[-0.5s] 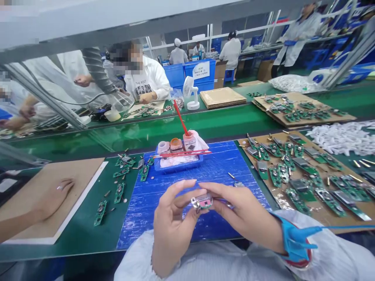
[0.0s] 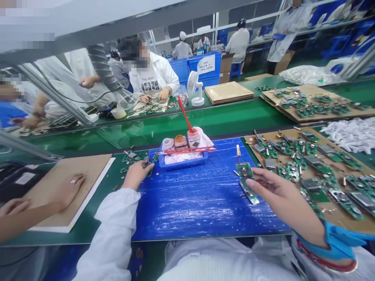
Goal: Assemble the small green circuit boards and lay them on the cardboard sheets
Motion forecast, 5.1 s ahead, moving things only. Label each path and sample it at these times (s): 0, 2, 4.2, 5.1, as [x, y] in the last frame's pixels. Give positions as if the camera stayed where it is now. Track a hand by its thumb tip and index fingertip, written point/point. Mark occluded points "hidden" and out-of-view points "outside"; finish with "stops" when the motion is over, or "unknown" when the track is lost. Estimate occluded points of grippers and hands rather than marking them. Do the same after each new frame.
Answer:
small green circuit board: [246, 176] [232, 184] [236, 187] hidden
small green circuit board: [147, 166] [193, 178] hidden hidden
left hand: [152, 163]/[146, 162] [182, 186]/[176, 174] [166, 162]/[168, 161] [117, 157]/[116, 159]
right hand: [246, 180]/[243, 172] [233, 183]/[226, 179] [245, 120]/[241, 120] [140, 171]/[141, 169]

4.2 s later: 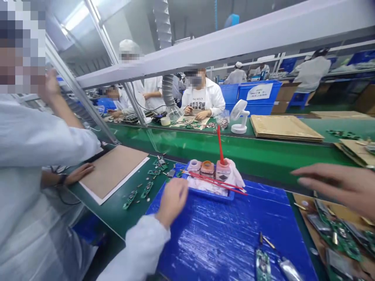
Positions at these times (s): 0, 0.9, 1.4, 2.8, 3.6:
small green circuit board: hidden [152, 163] [145, 172] [176, 208] [211, 224]
small green circuit board: hidden hidden hidden [204, 224] [256, 218]
left hand: [187, 185]/[189, 183] [152, 160]/[150, 161] [143, 166]/[145, 166] [169, 221]/[164, 205] [212, 231]/[211, 207]
right hand: [300, 179]/[294, 175] [163, 179]/[165, 177] [163, 178]/[167, 174] [200, 235]/[204, 218] [252, 236]/[262, 219]

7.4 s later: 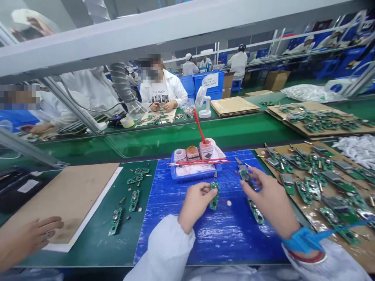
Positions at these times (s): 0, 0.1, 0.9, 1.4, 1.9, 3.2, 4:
small green circuit board: [245, 175] [242, 185] hidden hidden hidden [236, 192] [236, 192]
small green circuit board: hidden hidden hidden [131, 185] [94, 181] [199, 208] hidden
small green circuit board: hidden hidden hidden [139, 167] [130, 158] [217, 198] [219, 194]
small green circuit board: [134, 200] [134, 200] [134, 200] [134, 200] [134, 200] [134, 200] [128, 208]
left hand: [217, 189]/[215, 190] [220, 190]/[218, 188] [133, 186]/[131, 184] [132, 179]/[130, 181] [101, 182]/[90, 176] [203, 208]/[195, 199] [117, 213]/[115, 215]
right hand: [241, 180]/[245, 167] [238, 186]/[240, 176] [141, 183]/[144, 181] [137, 168]/[140, 166] [128, 168]/[129, 160] [221, 200]/[219, 195] [124, 207]/[130, 202]

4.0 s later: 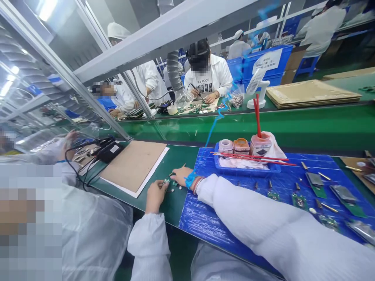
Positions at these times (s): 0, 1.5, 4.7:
small green circuit board: [165, 184] [194, 205] outside
small green circuit board: [175, 180] [229, 191] hidden
left hand: [166, 181]/[165, 182] [197, 202]/[183, 196] outside/[313, 200]
right hand: [174, 178]/[177, 176] [239, 205]/[237, 219] unknown

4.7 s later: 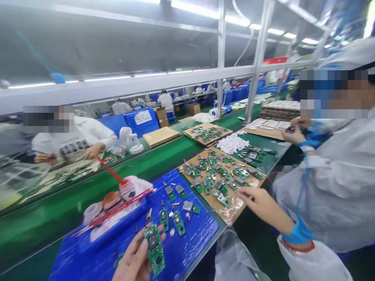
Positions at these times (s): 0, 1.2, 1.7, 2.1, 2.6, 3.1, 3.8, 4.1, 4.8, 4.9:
small green circuit board: [155, 248] hidden [184, 229] [180, 260] [185, 254] [181, 254] [182, 249] [185, 246] [183, 240] [182, 239]
white plastic cap: hidden hidden [216, 167] [192, 205] [190, 209] [186, 214] stops
right hand: [238, 192]/[235, 195] [236, 136]/[236, 135] [219, 169]/[214, 163] [196, 204]/[191, 201] [194, 209]/[190, 204] [184, 214]/[189, 214] [182, 214]/[185, 217] [185, 212]/[189, 216] [183, 215]/[185, 216] [183, 215]/[184, 216]

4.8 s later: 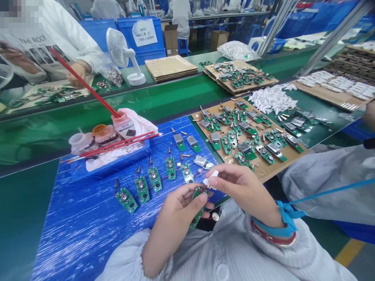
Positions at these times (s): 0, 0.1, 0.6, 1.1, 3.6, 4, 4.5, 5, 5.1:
small green circuit board: [198, 205] [197, 204] [203, 191] [199, 193] hidden [211, 148] [217, 150] [235, 152] [237, 153]
white plastic cap: [211, 180] [210, 180] [213, 177] [213, 177] hidden [211, 132] [216, 131] [230, 128] [229, 128]
left hand: [208, 192]/[210, 188] [207, 190]/[208, 193] [201, 189]/[204, 175] [209, 200]/[204, 177] unknown
right hand: [207, 182]/[206, 181] [207, 181]/[206, 181] [212, 178]/[206, 172] [215, 177]/[210, 172] [270, 98]/[265, 98] [319, 69]/[310, 81] [336, 64]/[321, 78] [274, 120]/[274, 121] [257, 149]/[256, 146]

